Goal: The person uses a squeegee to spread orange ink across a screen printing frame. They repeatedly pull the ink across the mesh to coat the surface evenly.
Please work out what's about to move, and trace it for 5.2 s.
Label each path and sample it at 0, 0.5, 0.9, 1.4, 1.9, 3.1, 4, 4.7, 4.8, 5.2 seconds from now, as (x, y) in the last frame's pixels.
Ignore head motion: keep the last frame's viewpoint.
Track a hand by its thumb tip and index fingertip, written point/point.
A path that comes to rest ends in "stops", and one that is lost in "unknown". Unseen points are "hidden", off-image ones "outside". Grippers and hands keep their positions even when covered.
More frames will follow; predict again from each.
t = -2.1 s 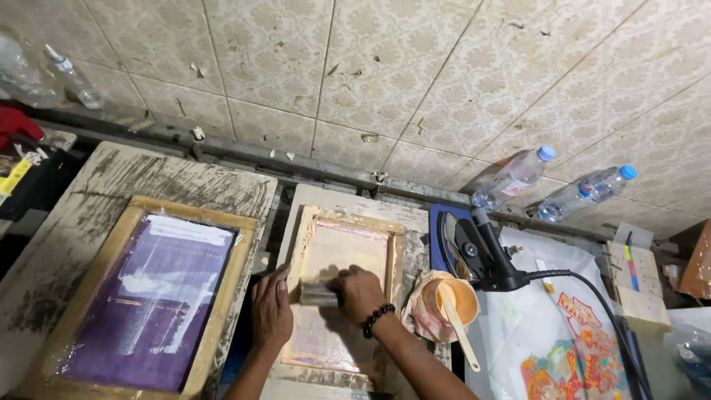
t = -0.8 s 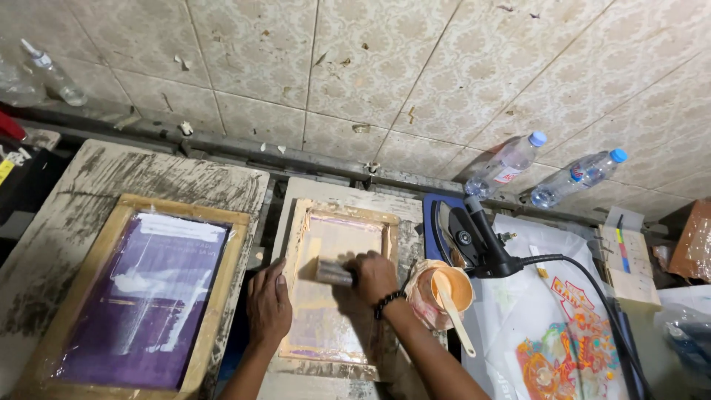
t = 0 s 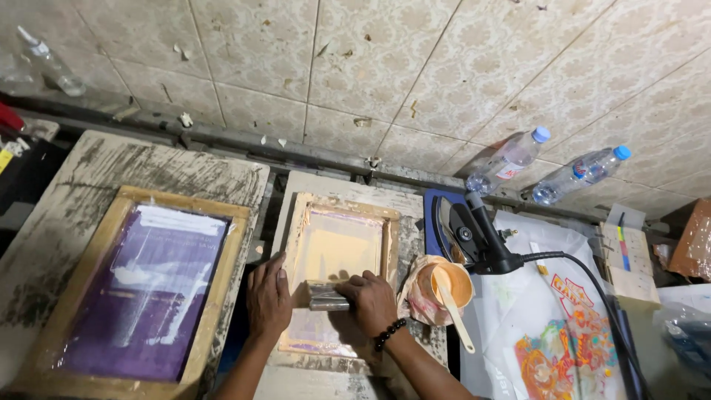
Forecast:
metal-handled squeegee: (331, 297) (318, 266) (328, 268) (336, 276) (335, 276) (327, 223) (325, 278) (333, 260) (328, 287) (350, 290)
left hand: (281, 271)/(285, 254) (279, 271)/(287, 255) (278, 269)/(285, 251) (279, 270)/(284, 254) (279, 268)/(284, 250) (281, 269)/(286, 252) (280, 270)/(286, 252) (279, 269)/(285, 251) (280, 270)/(286, 252) (298, 339)/(284, 293)
right hand: (351, 295)/(337, 286) (331, 264)/(331, 261) (340, 261)/(335, 258) (345, 275)/(340, 266) (344, 275)/(348, 271) (345, 225)/(335, 216) (340, 285)/(336, 267) (343, 255)/(345, 257) (339, 281)/(338, 282) (365, 308)/(358, 294)

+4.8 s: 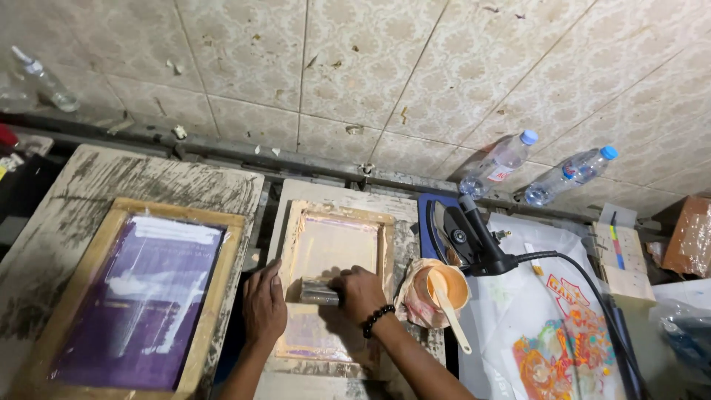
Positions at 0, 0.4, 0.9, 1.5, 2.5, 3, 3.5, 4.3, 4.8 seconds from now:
metal-handled squeegee: (323, 294) (345, 297) (376, 303) (398, 258) (375, 261) (330, 240) (330, 260) (324, 253) (329, 238)
left hand: (275, 279)/(280, 261) (293, 347)/(279, 302) (283, 378)/(278, 355) (289, 361)/(278, 343) (286, 376)/(277, 361) (296, 298)/(285, 271) (289, 293)/(284, 273) (280, 292)/(285, 276) (281, 291)/(284, 274)
right hand: (334, 288)/(333, 289) (360, 315)/(353, 301) (378, 303)/(428, 274) (397, 259)/(404, 250) (373, 260)/(385, 253) (347, 247)/(338, 236) (351, 261)/(337, 248) (339, 261)/(330, 244) (346, 238)/(336, 231)

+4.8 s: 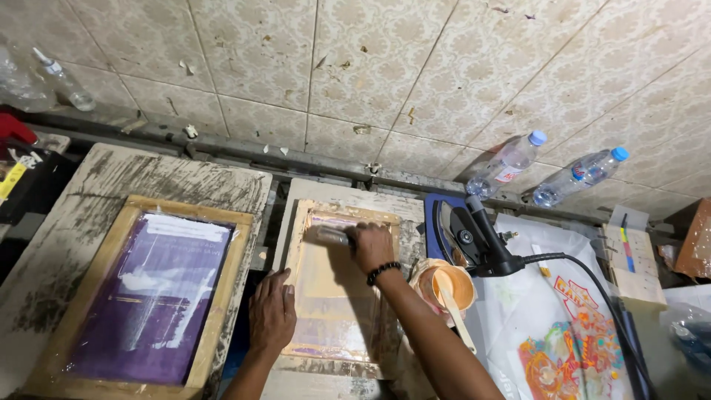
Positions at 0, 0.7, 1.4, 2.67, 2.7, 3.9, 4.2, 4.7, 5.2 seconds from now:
metal-handled squeegee: (336, 237) (333, 251) (339, 239) (326, 235) (324, 244) (340, 247) (341, 266) (333, 258) (343, 256)
right hand: (353, 237)/(343, 230) (349, 260)/(341, 244) (355, 236)/(348, 230) (342, 238)/(335, 230) (339, 243)/(334, 236) (360, 243)/(347, 239) (355, 260)/(353, 258) (346, 264)/(342, 250) (359, 249)/(350, 247)

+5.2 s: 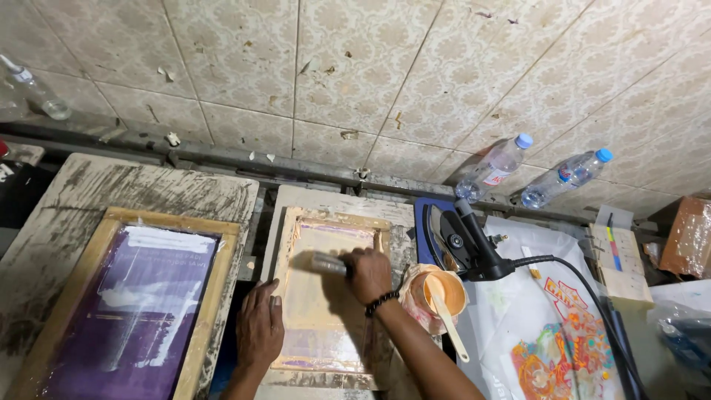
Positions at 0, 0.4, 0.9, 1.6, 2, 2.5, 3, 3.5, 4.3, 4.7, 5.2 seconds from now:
metal-handled squeegee: (332, 264) (313, 297) (318, 274) (333, 254) (326, 321) (321, 322) (313, 266) (321, 266) (330, 243) (323, 323) (320, 305)
right hand: (348, 257)/(339, 255) (326, 296)/(319, 287) (329, 284)/(329, 265) (350, 251)/(349, 251) (342, 318)/(342, 319) (336, 319)/(326, 311) (327, 261)/(326, 262) (336, 260)/(328, 255) (345, 242)/(337, 238) (337, 321)/(330, 316) (331, 305)/(324, 298)

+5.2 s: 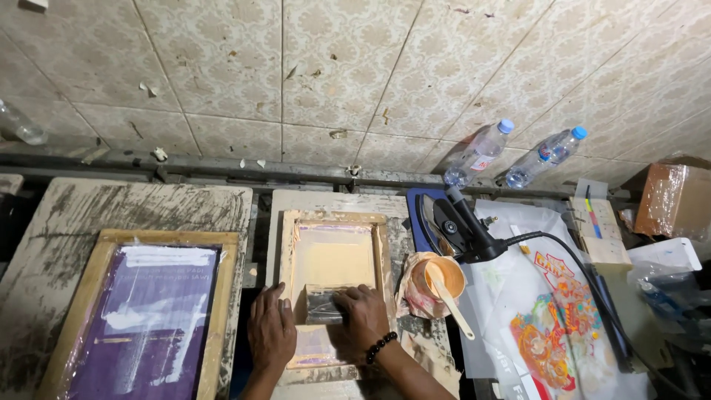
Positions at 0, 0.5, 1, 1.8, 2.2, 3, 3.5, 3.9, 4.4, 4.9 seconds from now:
metal-handled squeegee: (329, 304) (320, 235) (324, 296) (331, 234) (334, 304) (332, 274) (317, 298) (324, 267) (332, 265) (333, 277)
right hand: (339, 303)/(332, 297) (336, 232)/(327, 224) (340, 290)/(335, 291) (347, 232)/(338, 229) (341, 301)/(339, 293) (346, 272)/(341, 269) (327, 293)/(328, 292) (337, 262)/(331, 258) (347, 257)/(339, 256) (348, 269)/(346, 270)

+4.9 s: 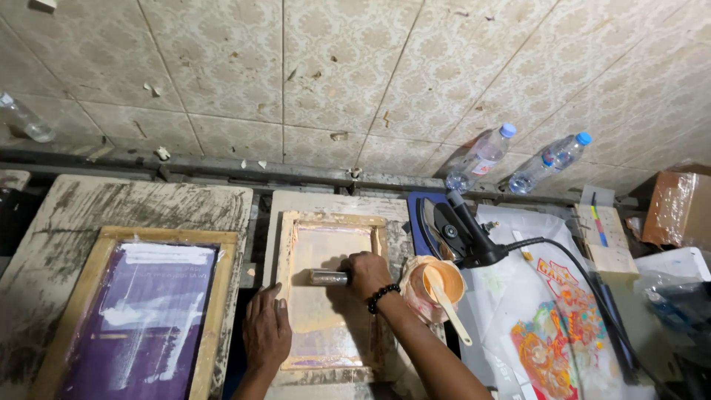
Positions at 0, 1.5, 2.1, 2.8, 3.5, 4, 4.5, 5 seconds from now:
metal-handled squeegee: (331, 278) (313, 285) (321, 268) (335, 247) (330, 291) (331, 303) (315, 293) (320, 267)
right hand: (346, 271)/(345, 271) (322, 275)/(326, 280) (335, 277)/(331, 259) (346, 245)/(342, 240) (337, 300)/(343, 291) (337, 294)/(338, 296) (327, 285)/(328, 287) (332, 273)/(329, 259)

